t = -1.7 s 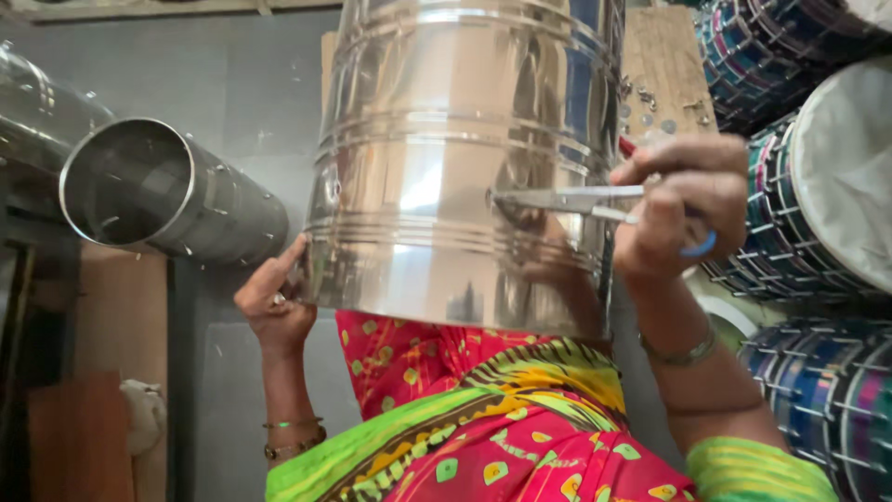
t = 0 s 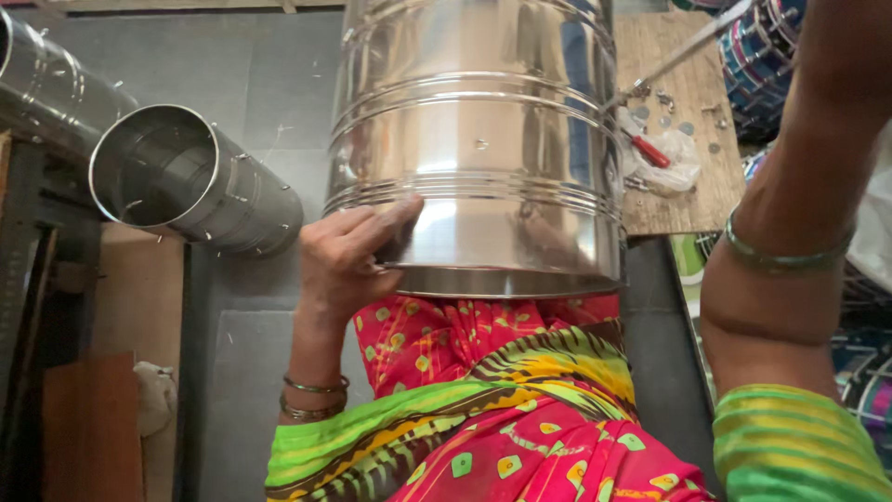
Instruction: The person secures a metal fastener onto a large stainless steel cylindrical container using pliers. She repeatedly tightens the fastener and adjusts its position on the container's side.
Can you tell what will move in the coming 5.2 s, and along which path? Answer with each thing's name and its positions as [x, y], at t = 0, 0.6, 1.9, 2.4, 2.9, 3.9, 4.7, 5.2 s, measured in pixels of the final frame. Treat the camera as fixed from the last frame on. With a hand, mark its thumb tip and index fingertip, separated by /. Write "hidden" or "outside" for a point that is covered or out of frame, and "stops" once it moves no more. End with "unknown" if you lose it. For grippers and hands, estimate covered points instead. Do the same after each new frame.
large stainless steel cylinder: [477, 146] [515, 139] [510, 126] [498, 129] [510, 131] [489, 133] [497, 131] [519, 113]
blue-handled scissors: [683, 53] [730, 148] hidden [651, 192] [652, 208] [641, 203] [739, 212] [724, 192]
metal lug fastener: hidden hidden hidden hidden hidden hidden [336, 255] [362, 254]
left hand: [399, 239]/[418, 198] [367, 227]/[370, 190] [364, 226]/[364, 192] [355, 227]/[359, 190] [362, 227]/[365, 186] [364, 234]/[364, 190] [378, 223]/[359, 185] [400, 214]/[384, 179]
right hand: outside [851, 89]/[830, 114] unknown

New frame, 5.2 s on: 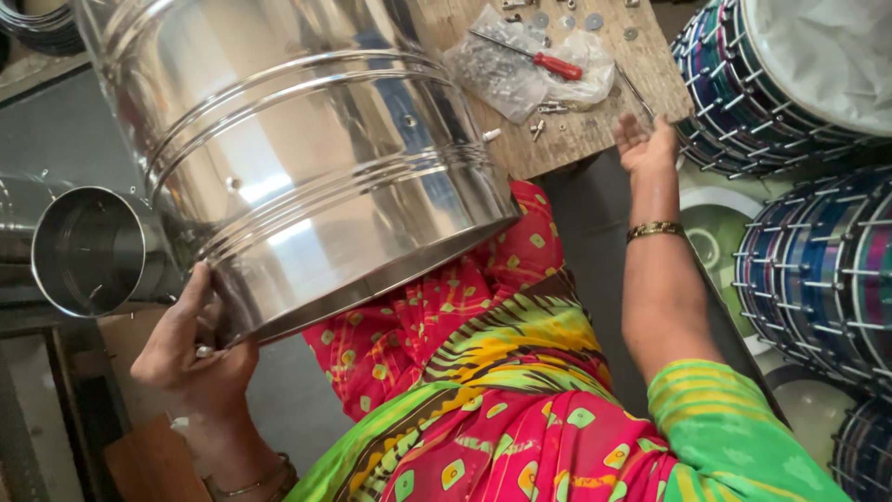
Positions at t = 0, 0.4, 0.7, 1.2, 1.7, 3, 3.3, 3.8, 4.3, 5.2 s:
large stainless steel cylinder: [300, 151] [269, 187] [201, 271] [149, 354] stops
blue-handled scissors: [638, 100] [649, 128] stops
metal lug fastener: [203, 351] [209, 356] [296, 417] [349, 346] [369, 353] [396, 345] [391, 365] [311, 177] [314, 176] [316, 166]
small metal screw: hidden hidden hidden [330, 331] [350, 334] [381, 356] hidden hidden hidden hidden
left hand: [238, 290]/[199, 265] [259, 313]/[207, 269] [318, 379]/[330, 347] [302, 309]/[334, 287] [313, 308]/[368, 288] [383, 349]/[384, 335] [385, 359]/[384, 346] [361, 351]/[364, 348] [366, 348]/[370, 345] [369, 348]/[389, 315]
right hand: [673, 102]/[639, 105] [628, 125]/[608, 129] [592, 177]/[576, 181] [427, 312]/[415, 311] [360, 380]/[315, 342] [383, 370]/[377, 351] [391, 395]/[375, 379] [314, 160]/[304, 147] [297, 160]/[303, 144] [384, 401]/[368, 379]

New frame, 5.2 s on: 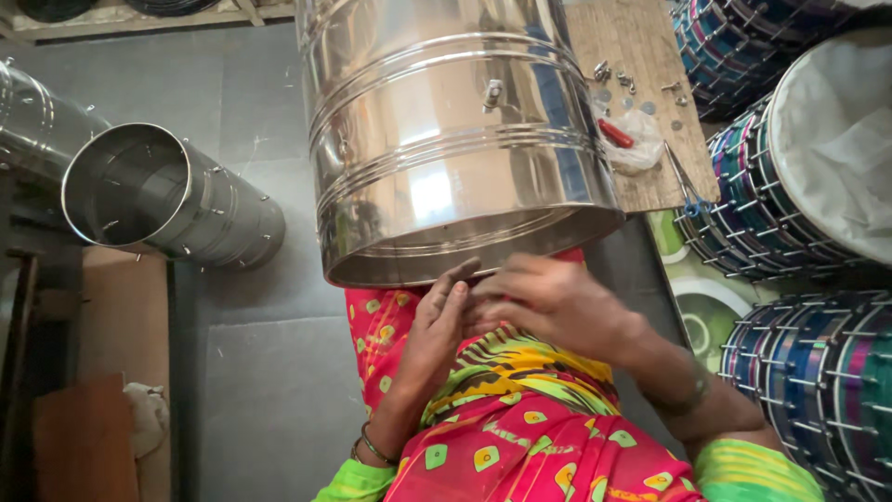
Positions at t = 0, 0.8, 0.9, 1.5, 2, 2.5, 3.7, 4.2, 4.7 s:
large stainless steel cylinder: [453, 132] [456, 115] [454, 111] [417, 117] [407, 119] [444, 112] stops
left hand: [459, 286]/[477, 266] [502, 270]/[511, 263] [507, 267]/[515, 261] [478, 309]/[484, 313] [485, 311]/[491, 317] [499, 289]/[511, 296] [456, 298]/[467, 294] [453, 299]/[464, 294] [445, 290]/[459, 290]
right hand: [498, 313]/[489, 289] [619, 281]/[616, 270] [653, 243]/[655, 236] [681, 114]/[685, 109] [664, 104]/[674, 91] [717, 129]/[725, 113] unknown

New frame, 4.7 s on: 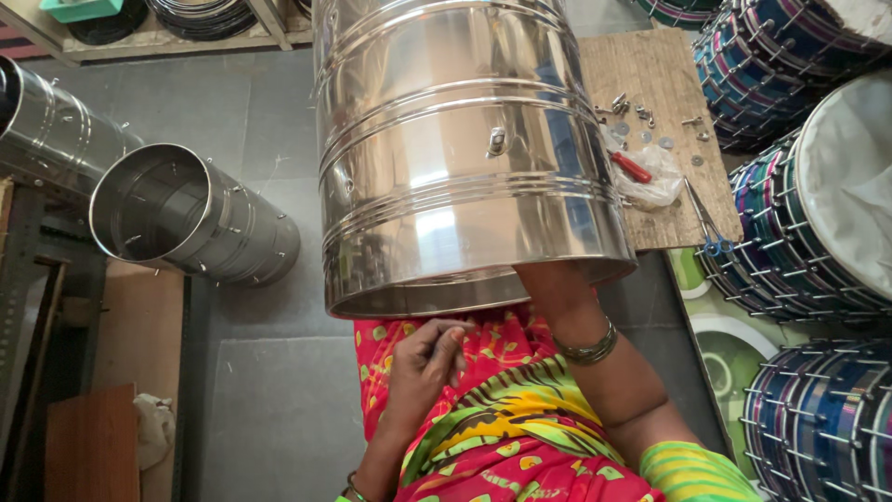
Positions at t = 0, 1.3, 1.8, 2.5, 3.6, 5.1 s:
large stainless steel cylinder: [467, 151] [467, 142] [474, 140] [488, 135] [458, 142] [455, 141]
left hand: [457, 329]/[471, 328] [494, 237]/[491, 226] [467, 456]/[455, 340] [526, 145]/[520, 133] [520, 139]/[511, 119] [517, 141]/[510, 123]

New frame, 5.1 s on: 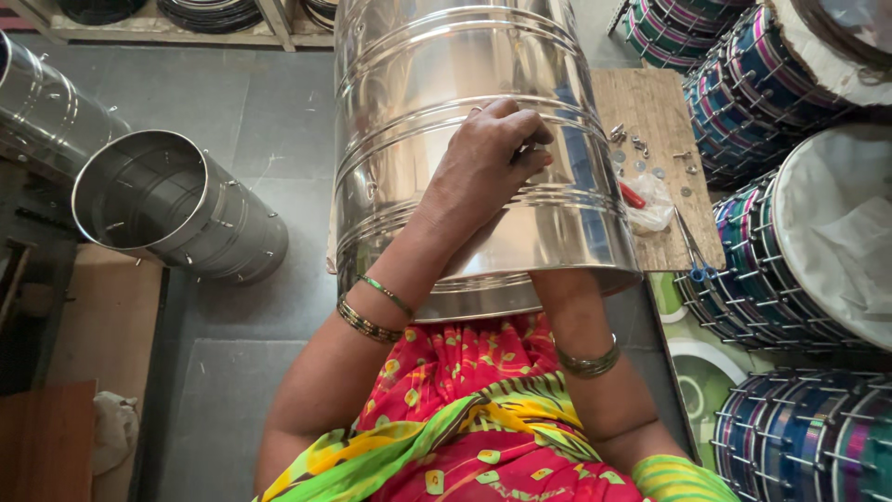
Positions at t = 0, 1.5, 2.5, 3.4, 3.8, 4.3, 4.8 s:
right hand: [528, 225]/[531, 193] [535, 226]/[536, 193] [530, 223]/[536, 192] [511, 202]/[528, 160] [512, 207]/[529, 165] unknown

